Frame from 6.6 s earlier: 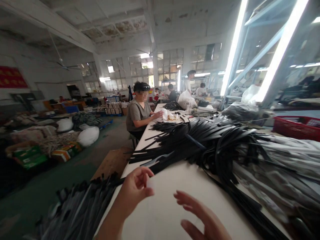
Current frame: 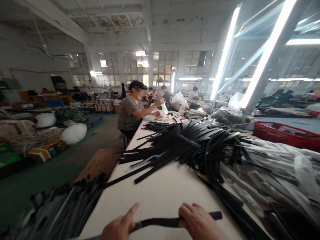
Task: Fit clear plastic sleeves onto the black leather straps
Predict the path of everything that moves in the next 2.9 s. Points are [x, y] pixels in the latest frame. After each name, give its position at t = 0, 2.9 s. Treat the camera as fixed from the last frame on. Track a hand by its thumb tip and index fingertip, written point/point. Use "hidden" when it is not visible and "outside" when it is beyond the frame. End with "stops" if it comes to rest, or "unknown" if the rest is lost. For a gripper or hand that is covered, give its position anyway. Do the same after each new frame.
left hand: [123, 225]/[140, 204] [85, 188]/[83, 182]
right hand: [181, 221]/[179, 222] [203, 239]/[200, 223]

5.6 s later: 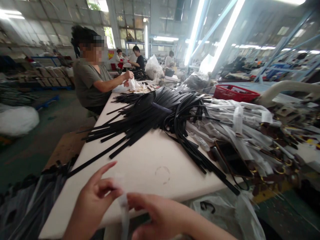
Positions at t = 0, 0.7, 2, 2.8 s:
clear plastic sleeve: [123, 208] [121, 214] [108, 203] [121, 197]
left hand: [127, 185]/[119, 162] [124, 192]/[117, 180] [114, 199]/[115, 178] [120, 194]/[125, 177]
right hand: outside/[124, 212] [128, 209]/[133, 214] [131, 182]/[127, 183] [136, 182]/[137, 181]

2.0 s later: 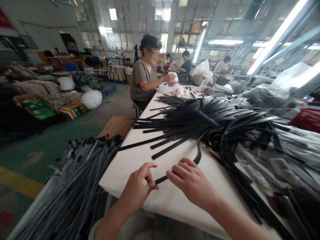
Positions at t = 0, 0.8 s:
clear plastic sleeve: [150, 184] [158, 185]
left hand: [154, 184]/[158, 167] [157, 182]/[164, 170]
right hand: [172, 177]/[169, 176] [175, 180]/[176, 180]

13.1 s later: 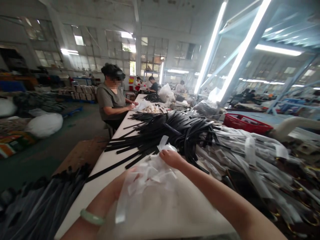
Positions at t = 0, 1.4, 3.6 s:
bunch of clear plastic sleeves: [149, 176] [162, 166] [154, 178]
tied bundle of black leather straps: [171, 131] [172, 126] [178, 133]
left hand: [145, 175]/[148, 173] [159, 134]/[157, 132] [162, 144]/[162, 137]
right hand: [163, 157]/[162, 157] [162, 188]/[162, 167] [157, 156]/[158, 150]

